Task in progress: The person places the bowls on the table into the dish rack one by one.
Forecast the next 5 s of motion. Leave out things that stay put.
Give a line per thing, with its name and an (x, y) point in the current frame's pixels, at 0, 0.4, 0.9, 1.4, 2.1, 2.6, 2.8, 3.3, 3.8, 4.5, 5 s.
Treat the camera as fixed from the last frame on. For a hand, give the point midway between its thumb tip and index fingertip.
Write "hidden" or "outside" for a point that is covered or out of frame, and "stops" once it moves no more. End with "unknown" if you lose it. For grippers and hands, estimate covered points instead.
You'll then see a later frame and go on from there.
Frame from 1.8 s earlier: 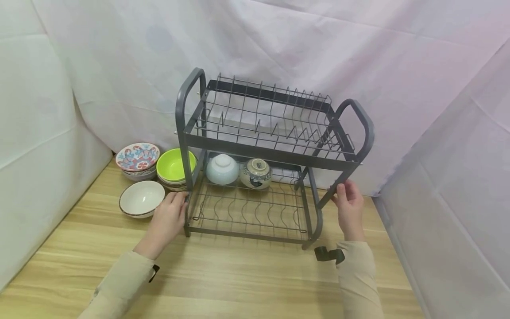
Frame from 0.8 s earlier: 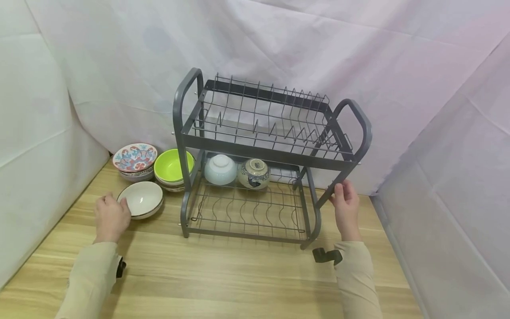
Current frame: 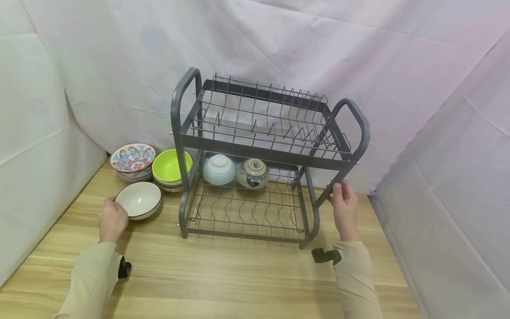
white bowl with brown rim and floral print: (139, 200) (138, 206) (150, 228) (177, 248) (222, 256) (240, 258) (244, 257) (246, 253) (249, 248) (275, 216) (287, 198)
left hand: (110, 202) (109, 203) (124, 217) (158, 230) (210, 233) (229, 235) (235, 235) (236, 230) (235, 224) (186, 200) (184, 202)
right hand: (336, 181) (336, 181) (335, 181) (336, 181) (339, 185) (273, 246) (249, 281) (248, 284) (250, 278) (287, 227) (302, 201)

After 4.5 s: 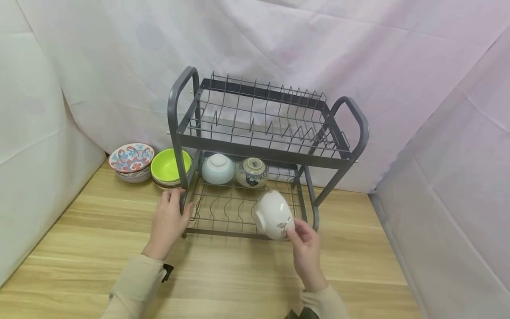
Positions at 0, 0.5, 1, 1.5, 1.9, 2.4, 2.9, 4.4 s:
white bowl with brown rim and floral print: (273, 215) (286, 198) (286, 185) (284, 180) (285, 177) (284, 177) hidden (284, 178)
right hand: (286, 226) (301, 200) (298, 190) (295, 185) stops

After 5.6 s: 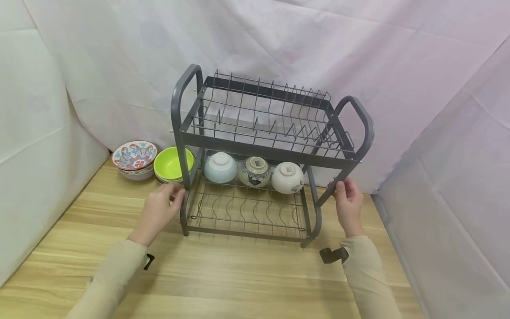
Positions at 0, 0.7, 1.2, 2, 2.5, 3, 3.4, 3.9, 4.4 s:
lime green bowl: (173, 164) (173, 164) (173, 163) (171, 161) (158, 167) (151, 187) (161, 212) (193, 234) (221, 240)
left hand: (179, 189) (154, 172) (151, 171) (148, 157) (132, 158) (121, 178) (134, 199) (174, 215) (206, 221)

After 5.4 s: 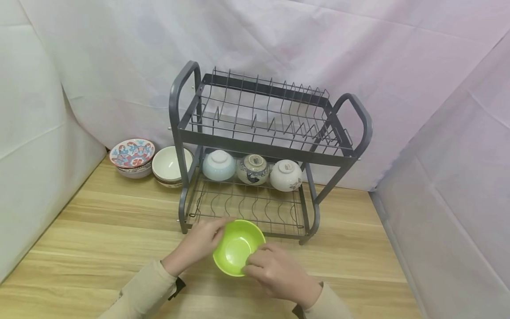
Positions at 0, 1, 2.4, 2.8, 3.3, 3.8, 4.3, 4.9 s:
lime green bowl: (238, 247) (233, 216) (209, 195) (203, 195) stops
left hand: (228, 224) (184, 193) (183, 201) stops
right hand: (245, 274) (237, 239) (211, 201) (205, 204) (202, 207) (202, 207) (233, 211) (318, 196)

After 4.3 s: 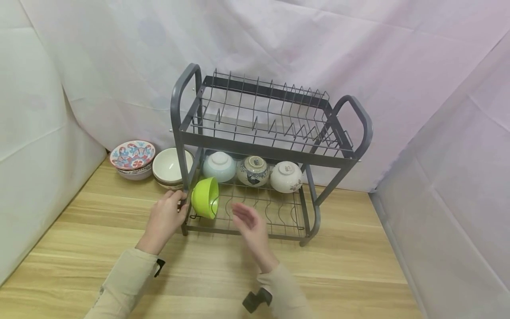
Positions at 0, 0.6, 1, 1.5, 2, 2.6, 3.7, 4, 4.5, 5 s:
left hand: (184, 203) (184, 204) (184, 203) (184, 203) (184, 203) (174, 185) (152, 174) (152, 174) (151, 168) (153, 163)
right hand: (233, 212) (318, 197) (344, 180) (338, 177) stops

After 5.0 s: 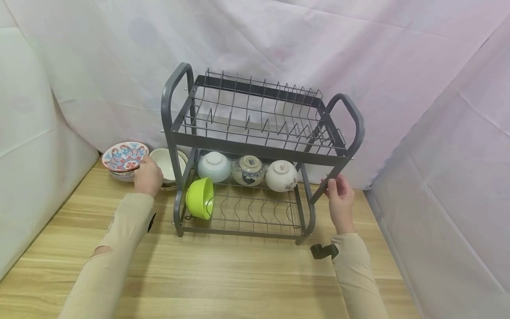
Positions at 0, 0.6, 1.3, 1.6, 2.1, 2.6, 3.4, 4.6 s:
plain white bowl: (167, 165) (163, 164) (140, 174) (133, 185) (147, 210) (188, 227) (231, 244) (240, 249)
left hand: (146, 164) (143, 158) (110, 164) (102, 175) (118, 197) (166, 210) (215, 224) (227, 227)
right hand: (330, 177) (330, 177) (330, 177) (329, 177) (329, 177) (330, 178) (328, 179) (246, 278)

